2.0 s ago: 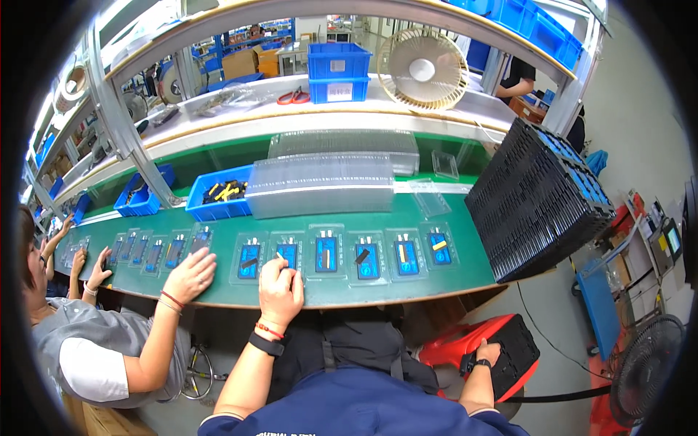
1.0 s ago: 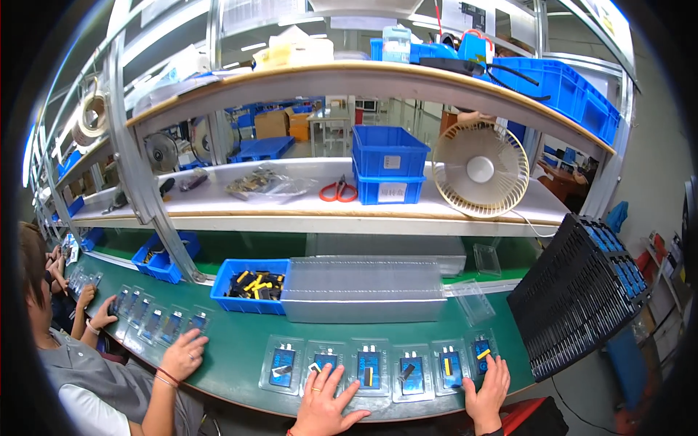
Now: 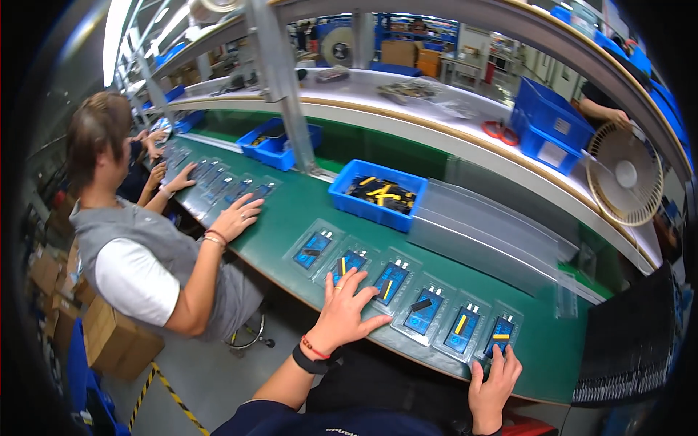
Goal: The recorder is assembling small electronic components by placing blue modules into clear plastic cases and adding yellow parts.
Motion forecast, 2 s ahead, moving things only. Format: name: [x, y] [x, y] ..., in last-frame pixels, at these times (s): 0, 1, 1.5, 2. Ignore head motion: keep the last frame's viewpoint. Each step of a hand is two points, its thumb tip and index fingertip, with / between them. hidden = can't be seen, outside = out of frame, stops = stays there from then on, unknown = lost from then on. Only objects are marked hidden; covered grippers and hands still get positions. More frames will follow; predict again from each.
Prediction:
clear case with blue module: [313, 247] [258, 215] [262, 209] [262, 209]
clear case with blue module: [348, 266] [283, 223] stops
clear case with blue module: [389, 282] [310, 237] [306, 231] [306, 231]
clear case with blue module: [423, 310] [336, 260] [324, 254] [324, 254]
clear case with blue module: [462, 328] [370, 281] [355, 273] [355, 273]
clear case with blue module: [501, 336] [413, 294] [393, 286] [393, 286]
left hand: [388, 322]/[375, 294] [366, 301]/[343, 265] [403, 361]/[399, 330] [400, 362]/[407, 348]
right hand: [474, 368]/[497, 350] [389, 347]/[412, 313] [420, 349]/[443, 318] [512, 350]/[528, 340]

